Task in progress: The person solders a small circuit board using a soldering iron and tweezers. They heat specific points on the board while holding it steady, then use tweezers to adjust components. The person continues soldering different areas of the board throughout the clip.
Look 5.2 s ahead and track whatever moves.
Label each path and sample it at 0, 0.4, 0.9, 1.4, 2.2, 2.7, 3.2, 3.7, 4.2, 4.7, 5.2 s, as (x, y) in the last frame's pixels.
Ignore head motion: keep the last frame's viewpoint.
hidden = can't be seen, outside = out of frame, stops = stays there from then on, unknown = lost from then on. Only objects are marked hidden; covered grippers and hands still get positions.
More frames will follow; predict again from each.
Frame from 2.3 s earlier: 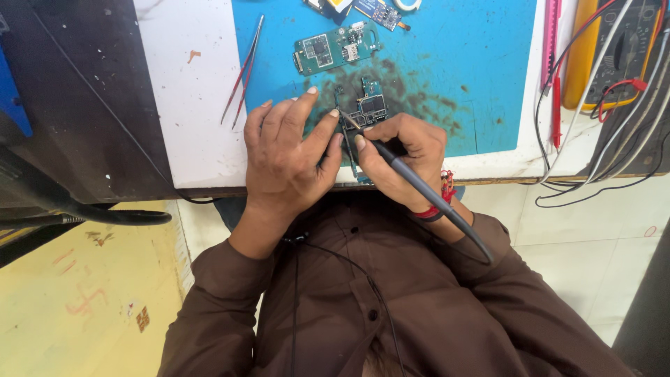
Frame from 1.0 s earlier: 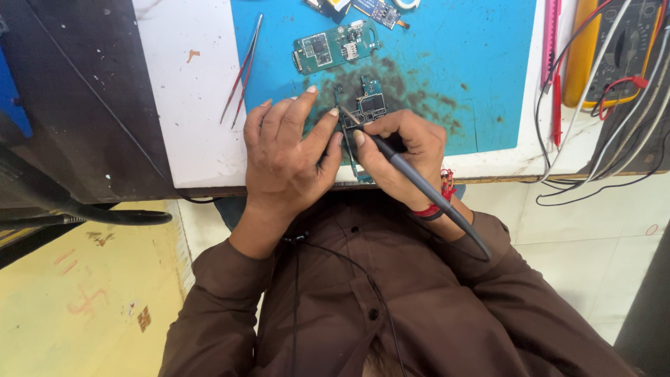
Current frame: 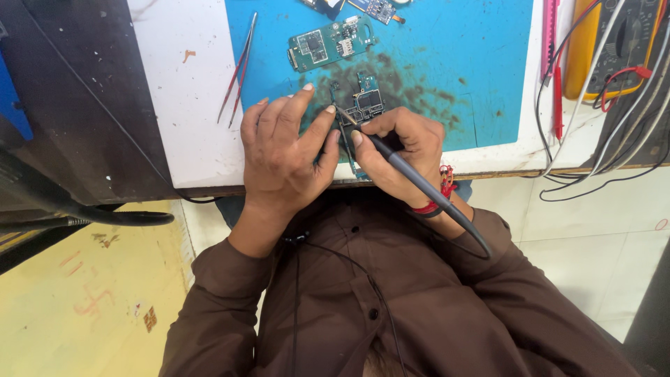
red-handled metal tweezers: (240, 67) (240, 67) (240, 67) (240, 67) (240, 67) (240, 67) (240, 67) (240, 67) (231, 65) (274, 113) (288, 114)

